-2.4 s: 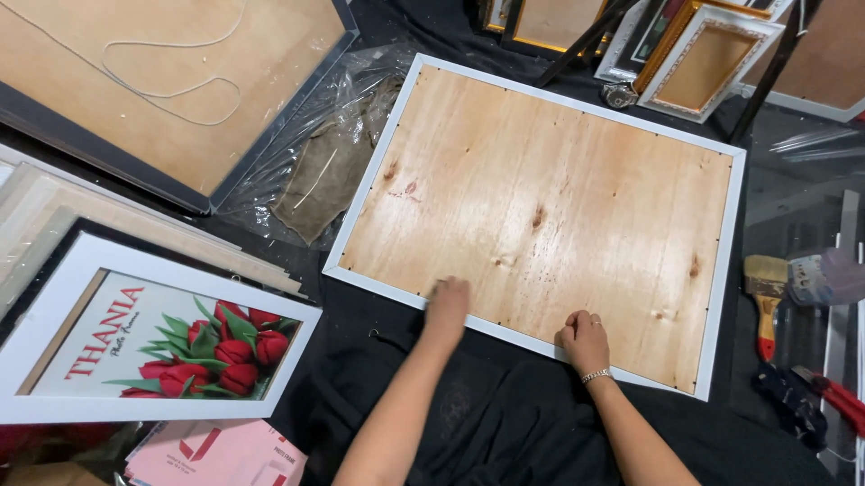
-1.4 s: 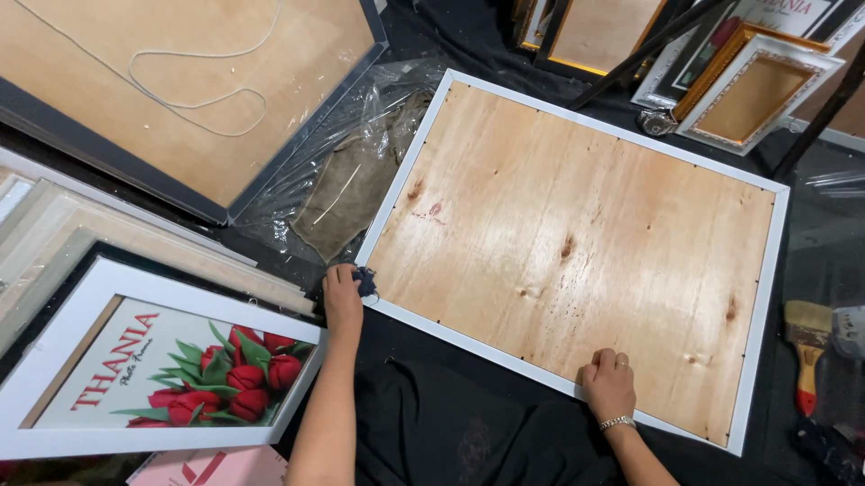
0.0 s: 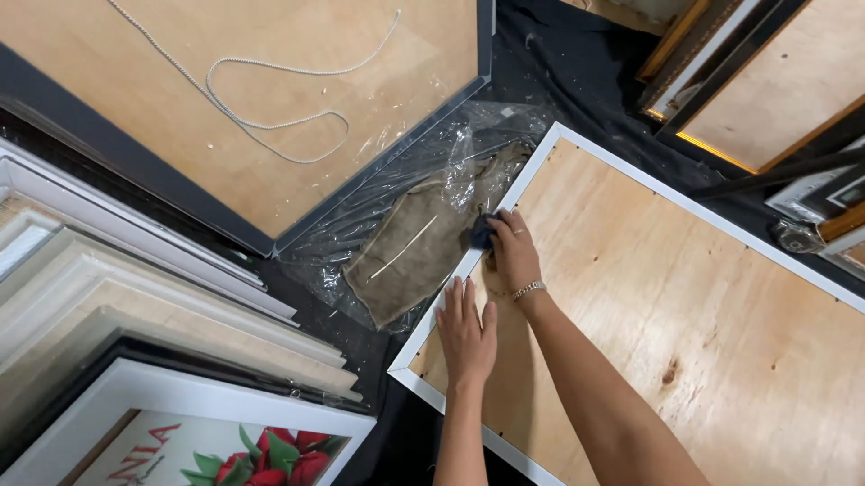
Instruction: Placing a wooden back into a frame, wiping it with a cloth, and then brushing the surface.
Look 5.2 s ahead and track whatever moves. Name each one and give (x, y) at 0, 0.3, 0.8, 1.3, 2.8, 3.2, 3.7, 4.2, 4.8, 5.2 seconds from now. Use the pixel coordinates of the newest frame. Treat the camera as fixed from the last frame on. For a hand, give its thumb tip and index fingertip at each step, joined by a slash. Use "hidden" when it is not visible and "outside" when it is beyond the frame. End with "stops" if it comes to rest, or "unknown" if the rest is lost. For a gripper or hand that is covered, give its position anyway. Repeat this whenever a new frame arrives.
small dark blue wiping cloth: (484, 231) (474, 254) (479, 226) (506, 182) (635, 197) (694, 229) outside (848, 341) stops
silver metal wristwatch: (797, 238) (797, 238) (797, 238) (797, 238) (797, 238) (797, 238) (797, 238) (777, 239) (745, 213) (753, 219)
left hand: (490, 301)/(473, 280) (489, 294)/(469, 272) (492, 293)/(470, 272) (495, 284)/(473, 267) (518, 247)/(500, 235) (517, 255)/(497, 238) (518, 257)/(492, 237) (525, 258)/(501, 238) stops
right hand: (491, 235)/(489, 218) (480, 276)/(472, 244) (484, 250)/(481, 215) (517, 198)/(511, 175) (641, 212)/(640, 192) (693, 249)/(698, 224) (828, 300)/(843, 291) (769, 241)/(778, 231) (729, 220)/(760, 201) (751, 226)/(765, 203)

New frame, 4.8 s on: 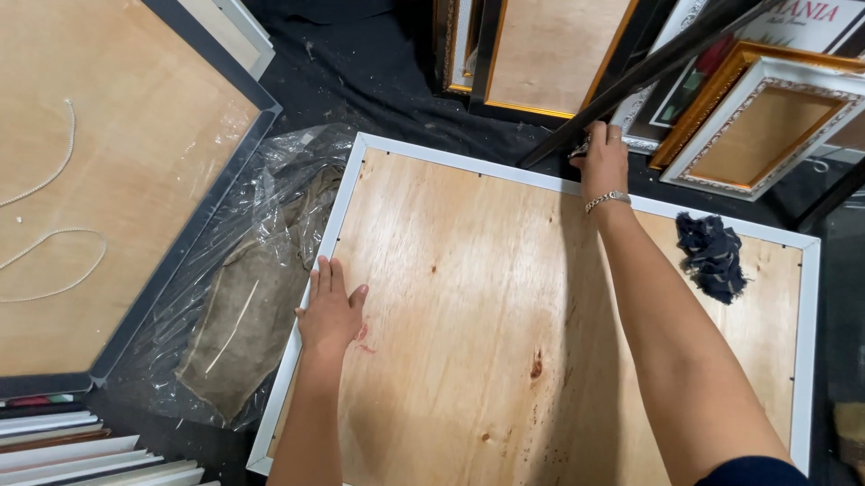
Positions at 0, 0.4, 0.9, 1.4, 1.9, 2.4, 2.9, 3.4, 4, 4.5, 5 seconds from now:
small dark blue wiping cloth: (711, 255) (711, 255) (728, 266) (709, 223) (747, 217) (782, 231) (782, 275) (783, 256) (773, 382) (589, 444) (538, 475)
left hand: (363, 284)/(335, 264) (365, 286)/(337, 264) (362, 290)/(333, 265) (357, 288)/(328, 267) (351, 285)/(323, 264) (349, 285)/(320, 261) (345, 291)/(319, 268) (351, 292)/(323, 269) (369, 305)/(332, 281) outside/(518, 459) outside/(501, 466)
right hand: (572, 160)/(592, 132) (592, 162)/(597, 133) (679, 202)/(684, 199) (691, 214)/(711, 201) (751, 229)/(763, 211) (790, 243)/(795, 225) (800, 298)/(800, 276) (796, 270)/(802, 244) (794, 411)/(795, 379) (592, 475)/(574, 446) outside

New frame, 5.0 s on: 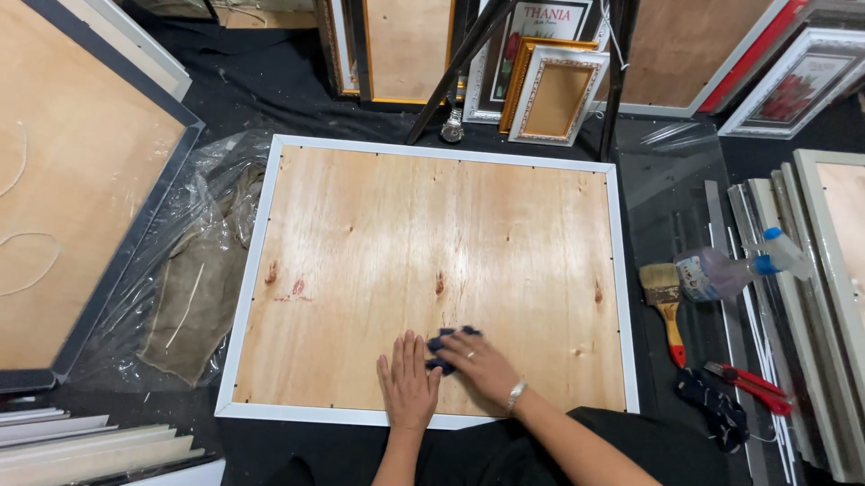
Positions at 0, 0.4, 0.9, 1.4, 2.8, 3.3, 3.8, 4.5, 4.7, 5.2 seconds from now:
small dark blue wiping cloth: (449, 347) (506, 337) (595, 380) (419, 383) (451, 252) (422, 251) (538, 178) (427, 173) (354, 158) (292, 198)
left hand: (439, 368)/(417, 336) (426, 367)/(405, 341) (400, 396)/(382, 372) (390, 410)/(372, 388) (439, 372)/(408, 344) (438, 369)/(410, 341) (436, 371)/(407, 341) (425, 371)/(416, 342) (445, 359)/(423, 343) (444, 368)/(427, 346)
right hand: (456, 368)/(440, 348) (499, 363)/(499, 332) (573, 392)/(591, 373) (433, 405)/(416, 391) (453, 247)/(446, 242) (439, 270)/(420, 253) (532, 179)/(529, 185) (422, 173)/(418, 168) (345, 165)/(346, 151) (297, 216)/(286, 202)

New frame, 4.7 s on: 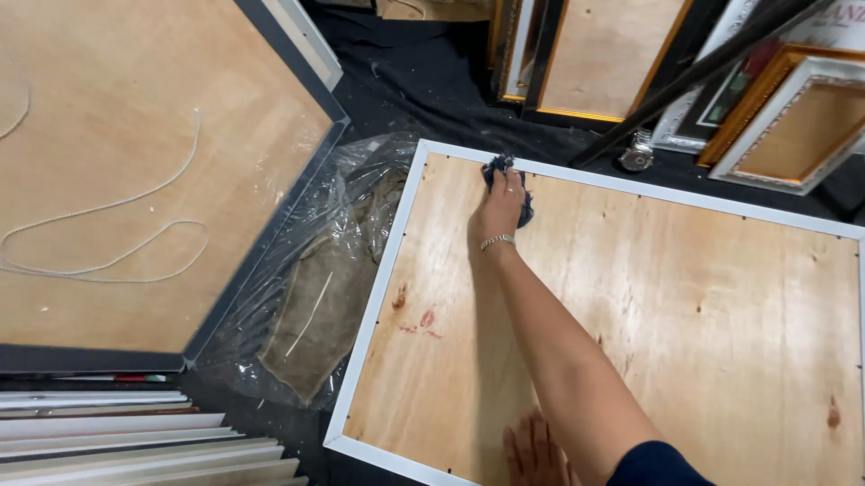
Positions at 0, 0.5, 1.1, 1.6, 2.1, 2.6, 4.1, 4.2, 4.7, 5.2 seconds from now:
small dark blue wiping cloth: (504, 180) (431, 220) (829, 392) (617, 356) (623, 337) (417, 275) (715, 454) (609, 428) (361, 420) (352, 412)
left hand: (577, 443)/(552, 416) (570, 448)/(555, 418) (572, 462)/(543, 421) (568, 455)/(543, 416) (502, 431)/(467, 411) (486, 422)/(446, 410) (484, 417)/(448, 408) (502, 428)/(465, 406) (408, 432)/(393, 416) (375, 442)/(373, 432)
right hand: (493, 187)/(496, 170) (432, 240)/(424, 224) (822, 422)/(835, 399) (632, 380)/(624, 353) (609, 364)/(610, 337) (421, 300)/(415, 278) outside/(707, 455) (597, 471)/(602, 435) (437, 395)/(432, 354) (410, 424)/(382, 410)

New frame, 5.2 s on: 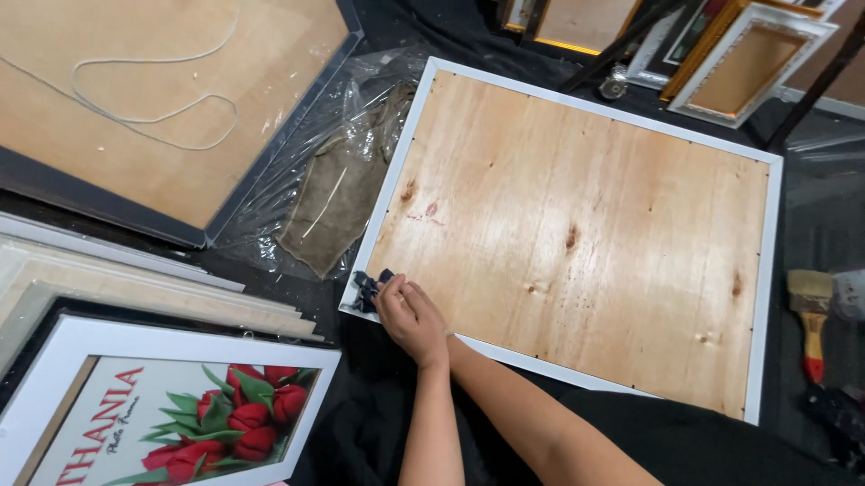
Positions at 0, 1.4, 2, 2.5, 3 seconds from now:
small dark blue wiping cloth: (370, 289) (765, 402) (724, 321) (727, 270) (699, 225)
left hand: (406, 284)/(406, 275) (564, 357)/(547, 322) (568, 338)/(553, 301) stops
right hand: (419, 301)/(397, 288) (730, 403)/(761, 393) (703, 348)/(707, 322) (699, 269)/(687, 259) (674, 244)/(664, 225)

